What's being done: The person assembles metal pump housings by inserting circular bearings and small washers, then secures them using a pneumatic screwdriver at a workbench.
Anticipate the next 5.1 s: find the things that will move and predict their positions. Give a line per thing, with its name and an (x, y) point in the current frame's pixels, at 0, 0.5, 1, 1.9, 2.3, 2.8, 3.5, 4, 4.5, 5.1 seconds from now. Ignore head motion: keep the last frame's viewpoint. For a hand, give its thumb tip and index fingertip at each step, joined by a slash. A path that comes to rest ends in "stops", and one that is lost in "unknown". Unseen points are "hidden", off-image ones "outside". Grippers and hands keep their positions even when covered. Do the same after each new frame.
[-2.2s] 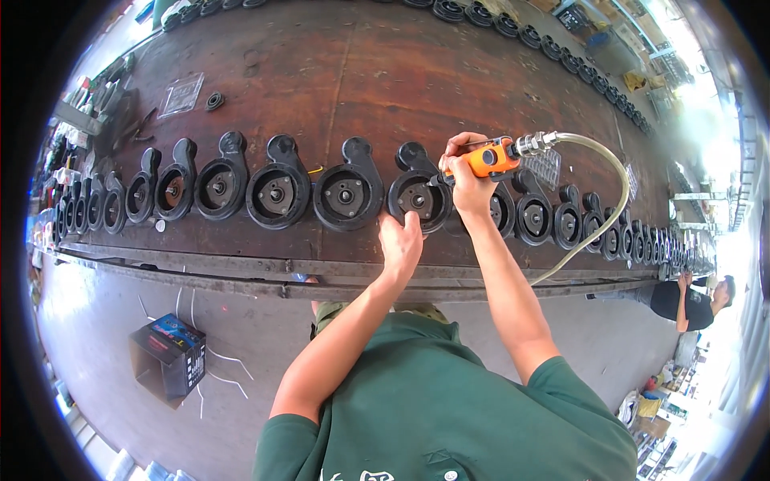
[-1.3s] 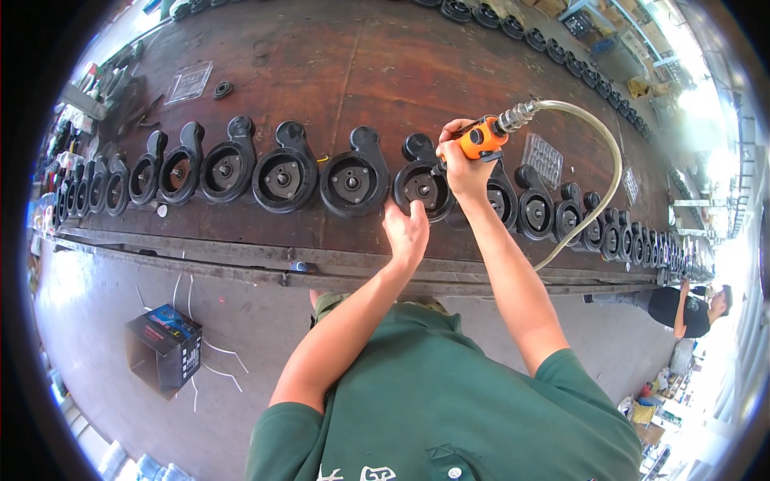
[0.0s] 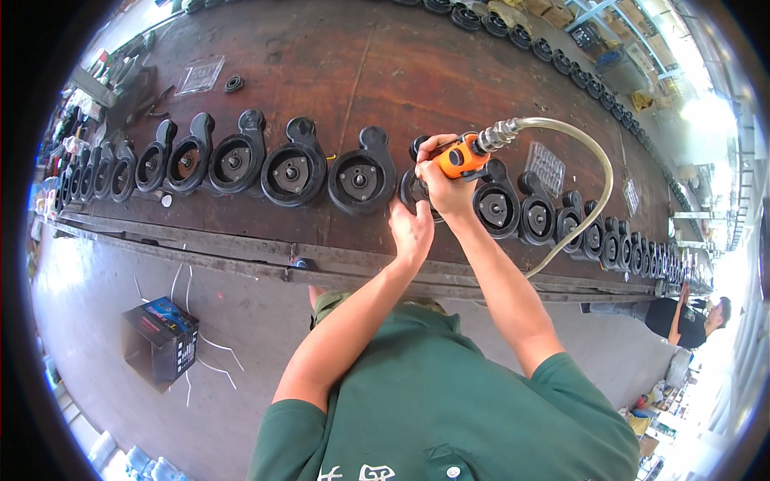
orange pneumatic screwdriver: (462, 158) (461, 154) (500, 189) (492, 184) (495, 197) (580, 225) (583, 228) (564, 206) (559, 200) (561, 182)
left hand: (421, 202)/(401, 186) (422, 201)/(404, 188) (420, 200)/(408, 189) (417, 203)/(404, 188) (422, 207)/(407, 195) (455, 238)/(451, 245) (473, 221)/(485, 195) (475, 223)/(482, 190) (477, 224)/(483, 193) (471, 219)/(475, 200)
right hand: (421, 161)/(426, 148) (421, 159)/(427, 147) (463, 183)/(470, 166) (454, 184)/(463, 169) (455, 189)/(465, 176) (546, 207)/(557, 192) (560, 211)/(570, 201) (536, 192)/(546, 183) (530, 190)/(541, 181) (532, 174)/(541, 165)

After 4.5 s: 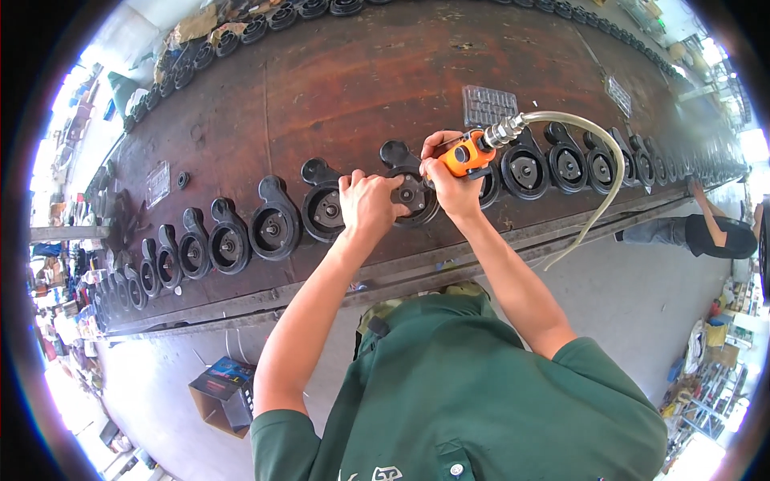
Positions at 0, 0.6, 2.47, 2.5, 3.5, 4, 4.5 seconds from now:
orange pneumatic screwdriver: (467, 154) (455, 133) (420, 127) (418, 126) (430, 126) (447, 126) (436, 129)
right hand: (425, 161)/(430, 144) (414, 143)/(418, 128) (392, 141)/(390, 132) (391, 141)/(389, 132) (400, 140)/(396, 130) (411, 137)/(411, 126) (400, 144)/(397, 132)

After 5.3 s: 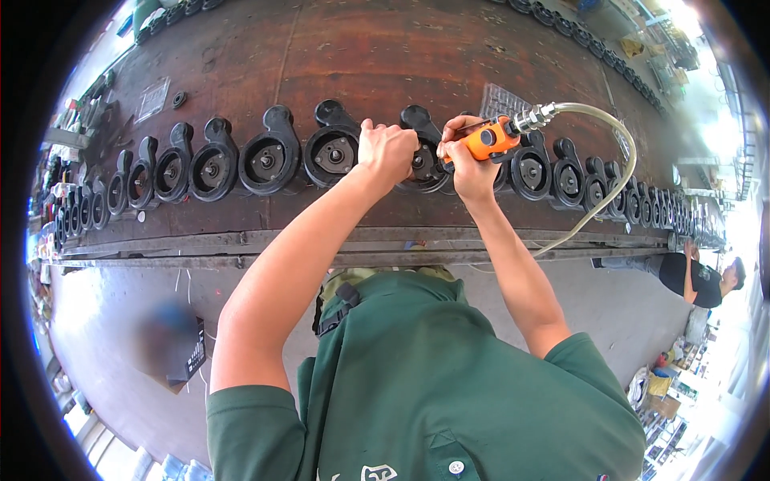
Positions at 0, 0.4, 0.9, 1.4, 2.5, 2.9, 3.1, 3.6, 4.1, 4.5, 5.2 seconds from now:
orange pneumatic screwdriver: (491, 139) (495, 141) (490, 144) (481, 143) (480, 117) (481, 111) (494, 115) (496, 114) (466, 117) (476, 114) (470, 116)
left hand: (402, 169)/(411, 151) (401, 168)/(411, 151) (403, 169)/(410, 152) (403, 167)/(405, 158) stops
right hand: (448, 140)/(453, 126) (453, 140)/(457, 125) (446, 146)/(451, 131) (438, 148)/(442, 131) (438, 119)/(443, 104) (443, 115)/(446, 98) (453, 116)/(456, 98) (455, 115)/(458, 97) (429, 127)/(428, 110) stops

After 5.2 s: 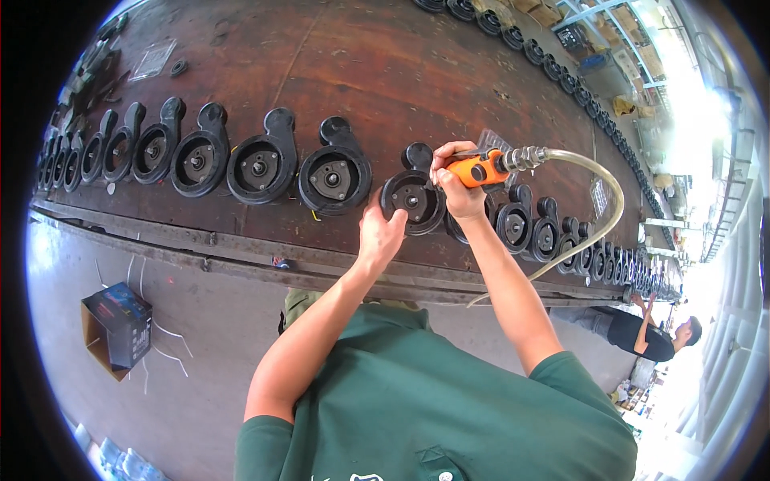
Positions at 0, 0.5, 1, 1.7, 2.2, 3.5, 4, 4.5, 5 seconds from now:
orange pneumatic screwdriver: (479, 170) (477, 167) (473, 160) (466, 159) (448, 168) (492, 216) (486, 210) (476, 212) (574, 283)
left hand: (400, 211)/(390, 190) (399, 209)/(394, 194) (401, 204)/(391, 189) (401, 206)/(391, 193) (399, 206)/(389, 191) (398, 208)/(390, 191) (399, 209)/(387, 191) (405, 209)/(387, 192) (408, 226)/(392, 205)
right hand: (438, 170)/(442, 152) (436, 169)/(443, 153) (434, 159)/(440, 146) (424, 157)/(430, 145) (404, 171)/(411, 156) (452, 205)/(463, 190) (445, 203)/(454, 188) (435, 203)/(444, 188) (545, 256)/(563, 243)

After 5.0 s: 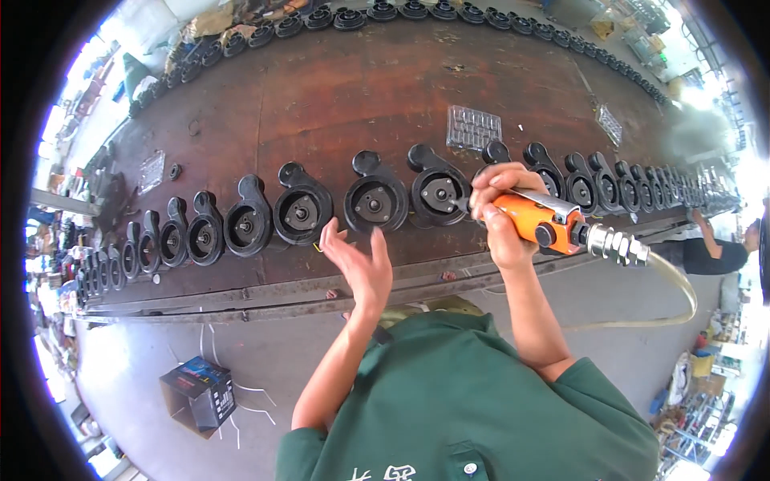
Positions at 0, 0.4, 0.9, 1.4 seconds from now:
orange pneumatic screwdriver: (538, 221) (553, 189) (551, 185) (527, 171)
left hand: (378, 230)/(357, 218) (431, 206)/(430, 173) (429, 209)/(431, 183) (433, 214)/(427, 183)
right hand: (486, 205)/(498, 182) (510, 190)/(516, 170) (510, 181)/(519, 165) (486, 169)/(492, 151)

